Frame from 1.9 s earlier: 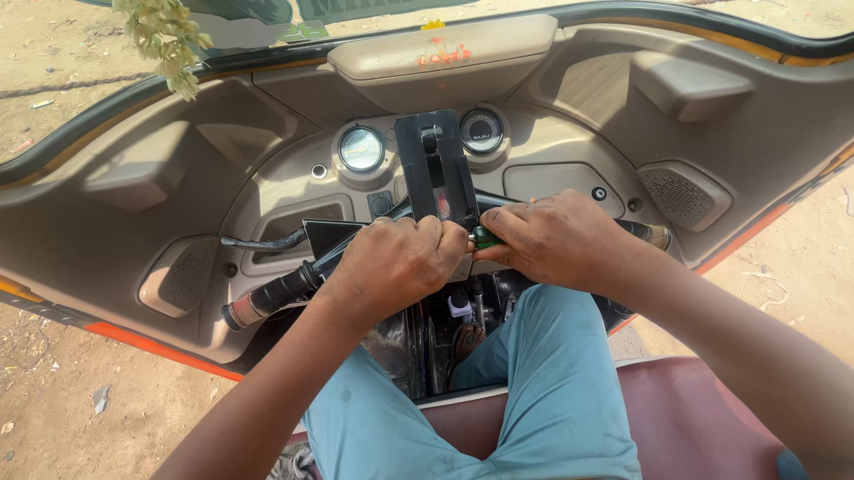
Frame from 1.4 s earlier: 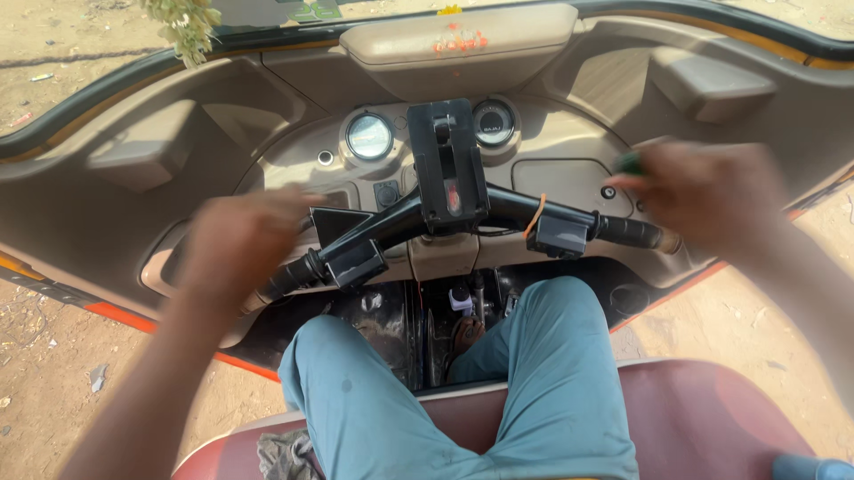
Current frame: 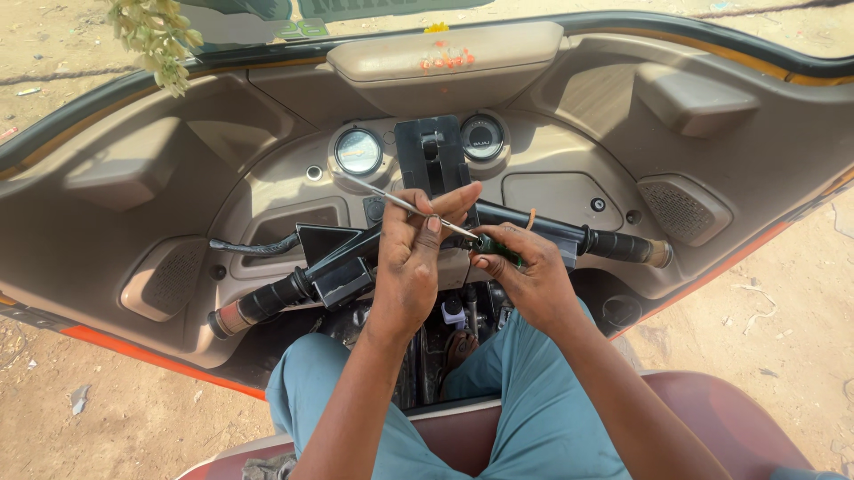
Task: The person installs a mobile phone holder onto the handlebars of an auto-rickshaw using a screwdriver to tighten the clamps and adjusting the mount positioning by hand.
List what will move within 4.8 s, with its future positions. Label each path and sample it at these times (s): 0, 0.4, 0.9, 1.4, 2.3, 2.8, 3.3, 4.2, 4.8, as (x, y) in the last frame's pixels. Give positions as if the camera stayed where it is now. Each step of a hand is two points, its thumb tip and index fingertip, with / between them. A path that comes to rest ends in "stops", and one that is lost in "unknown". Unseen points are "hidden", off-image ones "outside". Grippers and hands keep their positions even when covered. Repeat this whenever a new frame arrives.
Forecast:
green-handled screwdriver: (483, 244) (482, 245) (484, 248) (500, 246) (497, 251) (492, 241) (534, 202) (519, 193) (495, 179)
black phone holder: (434, 163) (434, 163) (434, 163) (434, 163) (434, 163) (434, 163) (434, 163) (444, 136) (437, 129)
left hand: (430, 210)/(431, 207) (438, 231)/(431, 217) (460, 248)/(487, 210) (398, 182)/(419, 182) (399, 150)/(433, 179) (413, 162)/(444, 185) (411, 198)/(412, 192) (427, 201)/(404, 185) (426, 203)/(406, 186)
right hand: (469, 262)/(470, 233) (470, 265)/(470, 235) (471, 265)/(472, 231) (484, 262)/(485, 234) (485, 265)/(478, 249) (478, 257)/(482, 228) (588, 194)/(592, 175) (527, 184)/(547, 166) (487, 158)/(509, 153)

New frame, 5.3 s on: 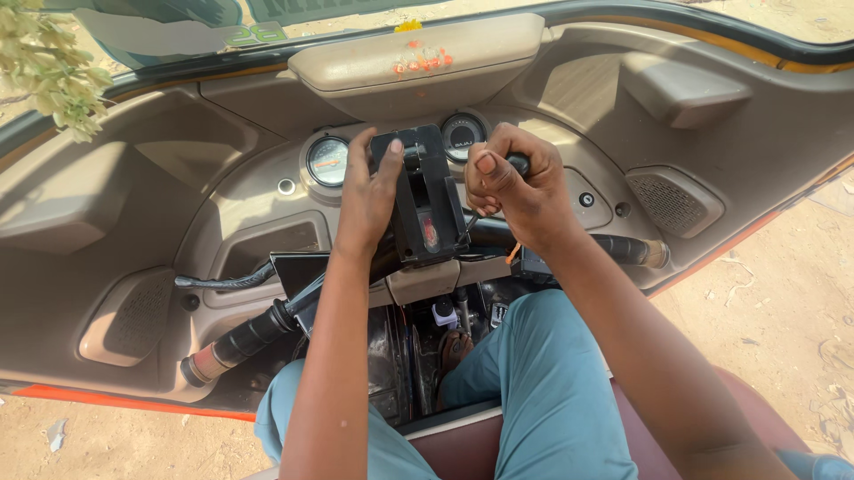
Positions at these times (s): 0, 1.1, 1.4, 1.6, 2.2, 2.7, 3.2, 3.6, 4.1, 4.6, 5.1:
green-handled screwdriver: (480, 211) (477, 202) (470, 201) (476, 199) (461, 198) (512, 207) (475, 125) (560, 149) (628, 252) (618, 375) (571, 281)
black phone holder: (422, 195) (422, 193) (418, 188) (415, 178) (418, 184) (424, 193) (424, 202) (427, 213) (427, 213) (415, 197) (403, 184)
black rickshaw handlebar: (427, 240) (427, 240) (427, 240) (427, 240) (427, 240) (427, 240) (427, 240) (427, 240) (431, 252) (403, 237) (389, 224)
left hand: (396, 143)/(381, 133) (381, 136)/(400, 133) (382, 133)/(399, 133) (383, 136)/(399, 132) (380, 135)/(397, 133) (361, 139)/(379, 136) (399, 163)/(399, 166) (358, 164)/(359, 170) (234, 333)/(250, 335) (187, 195)/(206, 205) (195, 162)/(207, 178)
right hand: (485, 153)/(500, 181) (496, 100)/(495, 160) (502, 111)/(491, 164) (525, 125)/(510, 172) (475, 126)/(473, 180) (601, 145)/(573, 192) (528, 59)/(511, 97) (571, 66)/(564, 112) (620, 288)/(626, 277) (558, 379)/(556, 375) (531, 389)/(546, 365)

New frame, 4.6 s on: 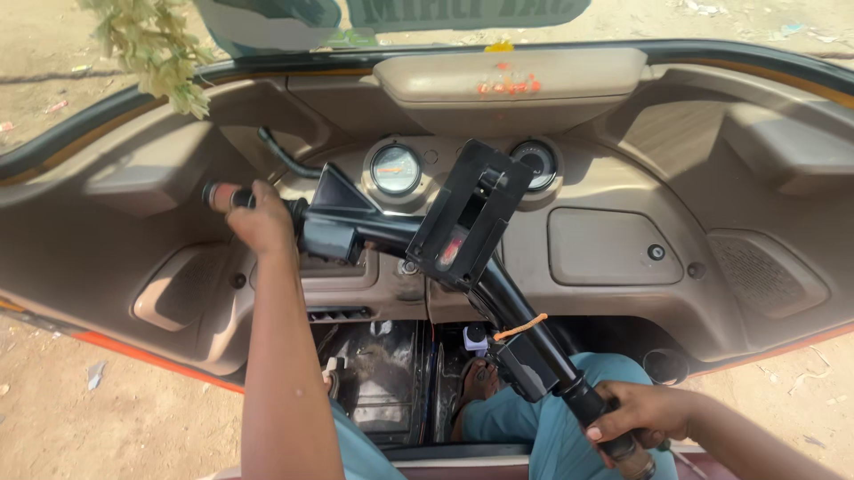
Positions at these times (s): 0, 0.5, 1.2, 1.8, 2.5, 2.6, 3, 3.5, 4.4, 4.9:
green-handled screwdriver: (662, 444) (625, 333) (563, 147) (563, 163) (636, 155) (598, 162) (547, 181) (523, 239) (519, 267) (489, 247)
black phone holder: (470, 215) (460, 200) (407, 255) (410, 252) (490, 216) (497, 215) (491, 219) stops
black rickshaw handlebar: (451, 253) (439, 237) (387, 296) (384, 297) (480, 262) (490, 260) (491, 256) (487, 264) (480, 286) (480, 286)
left hand: (258, 180)/(272, 192) (270, 150)/(277, 166) (242, 177)/(238, 189) (246, 178)/(246, 187) (310, 283)/(312, 281) (317, 303)/(323, 298) (302, 302)/(295, 296) (293, 308)/(296, 302) (464, 295)/(463, 288) (466, 299)/(464, 295)
right hand: (592, 434)/(589, 427) (561, 438)/(580, 415) (590, 135)/(601, 123) (604, 148)/(601, 142) (721, 140)/(726, 137) (675, 145)/(683, 139) (551, 183)/(579, 169) (529, 248)/(557, 242) (532, 269)/(560, 241) (466, 241)/(499, 223)

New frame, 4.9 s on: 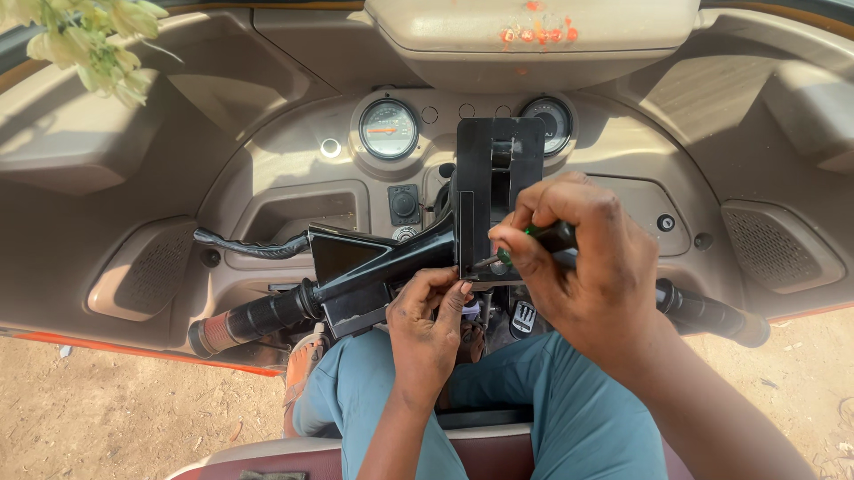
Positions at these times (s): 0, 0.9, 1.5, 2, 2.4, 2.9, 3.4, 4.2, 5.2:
green-handled screwdriver: (520, 243) (523, 236) (524, 231) (508, 259) (510, 272) (520, 250) (505, 274) (521, 273) (503, 263)
black phone holder: (494, 187) (528, 186) stops
left hand: (467, 283)/(463, 277) (571, 235)/(577, 182) (542, 298)/(572, 217) (547, 280)/(512, 241) (559, 316)/(568, 257) (577, 271)/(493, 232) (543, 330)/(535, 290) (578, 317)/(537, 259) (706, 345)/(646, 270)
right hand: (488, 233)/(536, 212) (521, 226)/(500, 250) (547, 240)/(518, 207) (518, 302)/(501, 232) (485, 272)/(478, 232) (490, 292)/(486, 273) (509, 262)/(491, 244) (528, 271)/(512, 225) (470, 262)/(479, 249)

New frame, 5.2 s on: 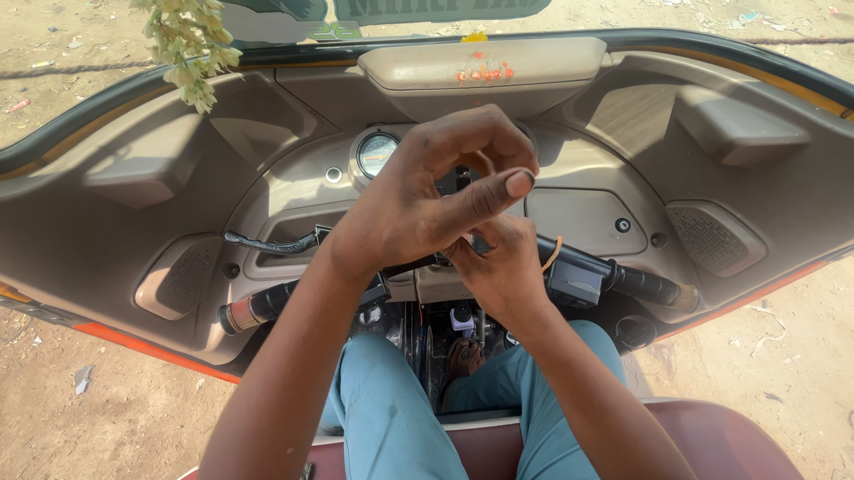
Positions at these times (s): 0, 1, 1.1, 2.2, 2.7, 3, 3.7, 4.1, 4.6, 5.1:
green-handled screwdriver: (467, 235) (475, 208) (468, 222) hidden (467, 218) (453, 204) (460, 205) (460, 197) (448, 207) (477, 211)
left hand: (528, 192)/(520, 182) (466, 222)/(493, 176) (467, 237)/(467, 209) (509, 209)/(479, 186) (491, 234)/(483, 203) (498, 221)/(449, 191) (499, 229)/(458, 196) (509, 222)/(453, 188) (481, 214)/(444, 194) (490, 231)/(477, 199)
right hand: (442, 235)/(449, 226) (464, 235)/(460, 203) (464, 239)/(455, 218) (457, 234)/(464, 214) (454, 233)/(453, 210) (450, 229)/(458, 192) (454, 227)/(451, 198) (451, 224)/(463, 195) (453, 226)/(445, 193) (457, 225)/(457, 195)

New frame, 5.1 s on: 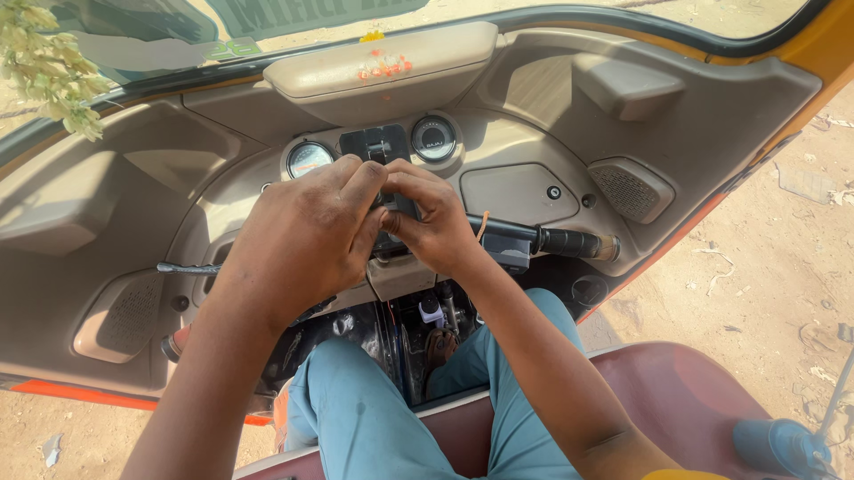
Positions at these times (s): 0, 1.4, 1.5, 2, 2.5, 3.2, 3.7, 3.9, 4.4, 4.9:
green-handled screwdriver: (380, 203) hidden hidden hidden (380, 198) (373, 205) (364, 193) (379, 191) (370, 197) (359, 189)
left hand: (389, 219)/(373, 191) (419, 191)/(355, 196) (427, 188)/(355, 198) (390, 211)/(363, 197) (394, 214)/(378, 182) (408, 207)/(360, 193) (401, 206)/(342, 197) (405, 213)/(380, 176) (381, 218)/(382, 180) (392, 203)/(363, 184)
right hand: (369, 219)/(365, 191) (365, 237)/(369, 215) (368, 235)/(366, 206) (379, 228)/(366, 206) (386, 212)/(371, 196) (369, 238)/(361, 192) (373, 234)/(371, 190) (382, 212)/(372, 186) (382, 212)/(372, 186) (371, 218)/(364, 170)

